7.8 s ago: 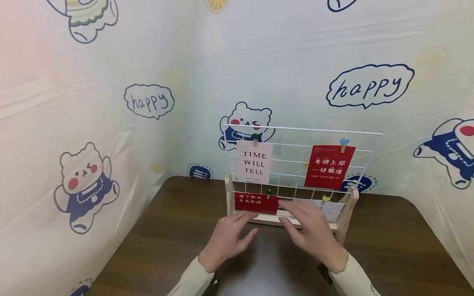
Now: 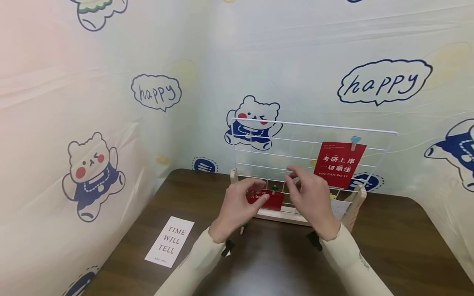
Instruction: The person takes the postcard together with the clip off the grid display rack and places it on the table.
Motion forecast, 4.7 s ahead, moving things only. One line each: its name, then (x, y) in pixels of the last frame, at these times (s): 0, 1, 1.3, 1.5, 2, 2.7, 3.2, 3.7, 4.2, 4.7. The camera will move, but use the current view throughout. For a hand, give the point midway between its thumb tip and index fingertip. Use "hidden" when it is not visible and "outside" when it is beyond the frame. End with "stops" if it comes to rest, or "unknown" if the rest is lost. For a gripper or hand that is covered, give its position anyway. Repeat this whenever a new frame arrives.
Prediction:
red YOU CAN DO IT postcard: (338, 164) (338, 164) (338, 164) (337, 166) (337, 167) (322, 173) (274, 188) (239, 212) (211, 228) (205, 238)
blue heart wooden clip: (355, 142) (356, 141) (356, 140) (357, 141) (356, 143) (357, 140) (339, 158) (292, 186) (260, 214) (250, 229)
left hand: (260, 191) (305, 174) (311, 172) (312, 170) (314, 167) (297, 173) (251, 190) (215, 212) (186, 227) (179, 239)
right hand: (278, 174) (336, 138) (345, 136) (347, 136) (346, 137) (353, 135) (334, 154) (288, 184) (253, 215) (246, 228)

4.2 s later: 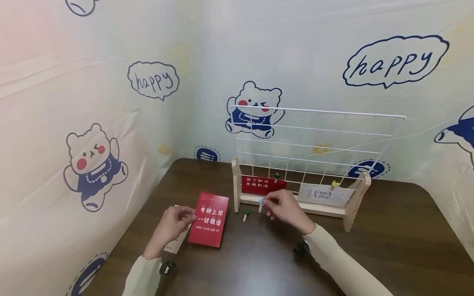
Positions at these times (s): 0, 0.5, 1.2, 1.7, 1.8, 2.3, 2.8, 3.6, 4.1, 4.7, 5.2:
red YOU CAN DO IT postcard: (210, 220) (204, 229) (204, 235) stops
blue heart wooden clip: (261, 204) (252, 218) stops
left hand: (189, 217) (183, 228) (184, 229) (201, 208) (206, 204) (224, 195) (235, 185) (243, 180) (242, 180) (242, 180) (237, 186)
right hand: (255, 205) (248, 217) (249, 217) (250, 214) (250, 212) (255, 198) (264, 182) (270, 176) stops

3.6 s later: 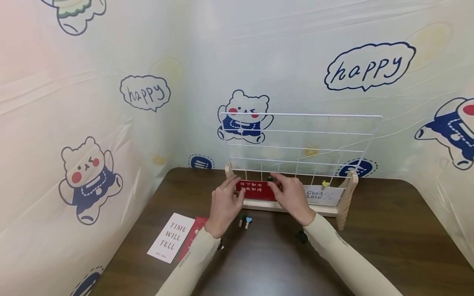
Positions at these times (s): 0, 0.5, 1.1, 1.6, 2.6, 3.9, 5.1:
red landscape postcard with Chinese text: (256, 190) (256, 191) (256, 191) (253, 197) (199, 240) (144, 285) (145, 286)
green-topped wooden clip: (270, 180) (270, 180) (270, 181) (273, 184) (262, 210) (255, 223) (255, 223)
left hand: (236, 184) (235, 185) (236, 184) (230, 190) (182, 217) (129, 257) (167, 214)
right hand: (262, 179) (262, 178) (262, 177) (264, 178) (255, 208) (252, 221) (260, 212)

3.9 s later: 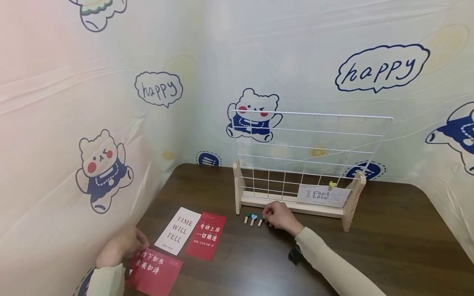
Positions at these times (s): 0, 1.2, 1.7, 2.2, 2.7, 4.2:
red landscape postcard with Chinese text: (155, 272) (168, 261) stops
white Good Luck postcard: (323, 195) (323, 195) (323, 195) (323, 195) (325, 193) (295, 203)
yellow-topped wooden clip: (332, 186) (332, 186) (332, 186) (332, 185) (332, 184) (318, 184)
left hand: (138, 248) (175, 208) (232, 201) (272, 197) (295, 192) (259, 198)
right hand: (258, 219) (266, 209) (294, 191) (318, 183) (324, 182) (311, 181)

